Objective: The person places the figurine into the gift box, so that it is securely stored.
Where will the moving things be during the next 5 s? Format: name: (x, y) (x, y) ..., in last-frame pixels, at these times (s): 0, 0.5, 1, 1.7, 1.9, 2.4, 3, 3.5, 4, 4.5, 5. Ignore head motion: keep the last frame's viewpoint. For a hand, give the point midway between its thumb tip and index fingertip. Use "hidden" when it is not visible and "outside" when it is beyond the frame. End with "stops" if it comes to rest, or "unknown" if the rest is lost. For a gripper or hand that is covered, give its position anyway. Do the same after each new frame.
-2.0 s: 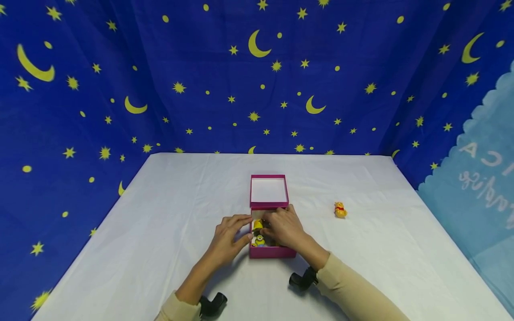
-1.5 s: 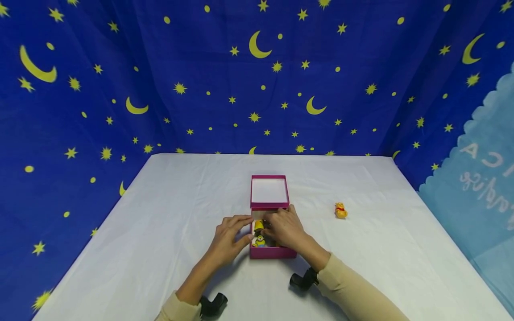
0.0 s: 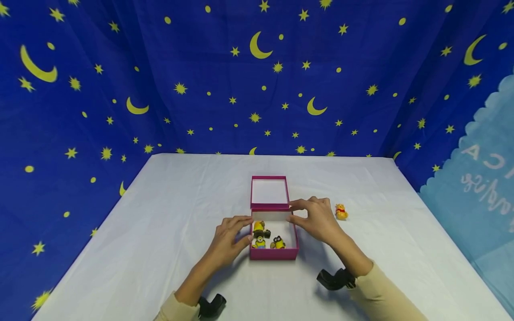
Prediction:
Winnie the Pooh figurine: (341, 212) (341, 212) (341, 212) (341, 212) (341, 212) (341, 212) (340, 211) (341, 211) (339, 211) (331, 210) (321, 212)
right hand: (286, 213) (302, 206) (318, 204) (336, 205) (337, 207) (340, 209) (339, 210) (339, 210) (338, 210) (330, 208) (319, 210)

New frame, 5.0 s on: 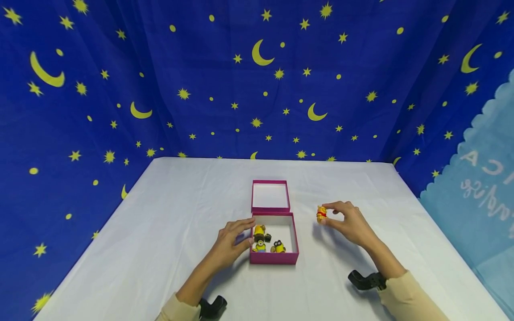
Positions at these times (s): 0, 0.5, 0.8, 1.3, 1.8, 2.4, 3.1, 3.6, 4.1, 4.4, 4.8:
Winnie the Pooh figurine: (321, 215) (307, 217) (298, 219) (288, 220) (283, 221) (280, 227) (277, 231) stops
right hand: (320, 214) (304, 217) (295, 220) (285, 222) (280, 223) (277, 227) (274, 231) (274, 232) (274, 232) (275, 232) (277, 227)

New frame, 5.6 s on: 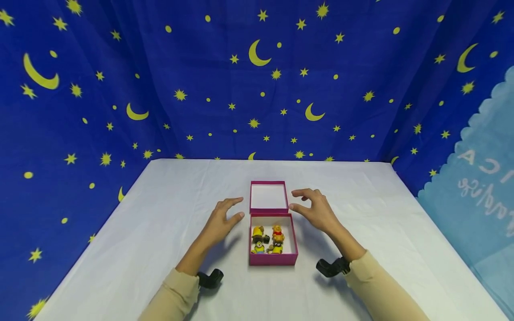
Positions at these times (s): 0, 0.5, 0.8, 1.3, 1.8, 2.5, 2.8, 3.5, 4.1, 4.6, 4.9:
pink gift box lid: (268, 197) (268, 197) (268, 197) (268, 197) (268, 197) (268, 197) (268, 196) (270, 185) (270, 184) (271, 189) (272, 191)
left hand: (242, 206) (241, 197) (242, 195) (245, 196) (245, 195) (247, 197) (247, 195) (248, 187) (246, 188) (246, 193) (244, 196)
right hand: (289, 200) (292, 195) (291, 195) (289, 197) (287, 198) (286, 200) (286, 198) (289, 190) (290, 189) (293, 195) (296, 198)

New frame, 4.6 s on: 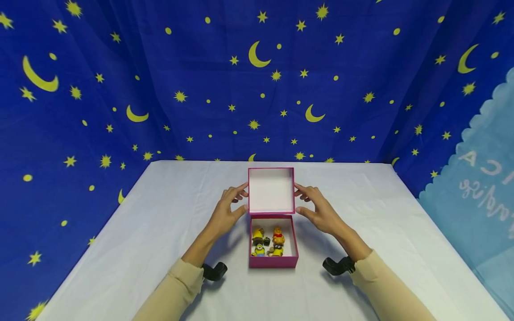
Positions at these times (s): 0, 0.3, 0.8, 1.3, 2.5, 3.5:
pink gift box lid: (271, 191) (272, 193) (273, 198) (275, 207) (274, 225) (274, 235)
left hand: (246, 195) (244, 198) (243, 207) (245, 215) (246, 233) (247, 244)
right hand: (293, 197) (296, 200) (298, 207) (301, 214) (298, 233) (296, 245)

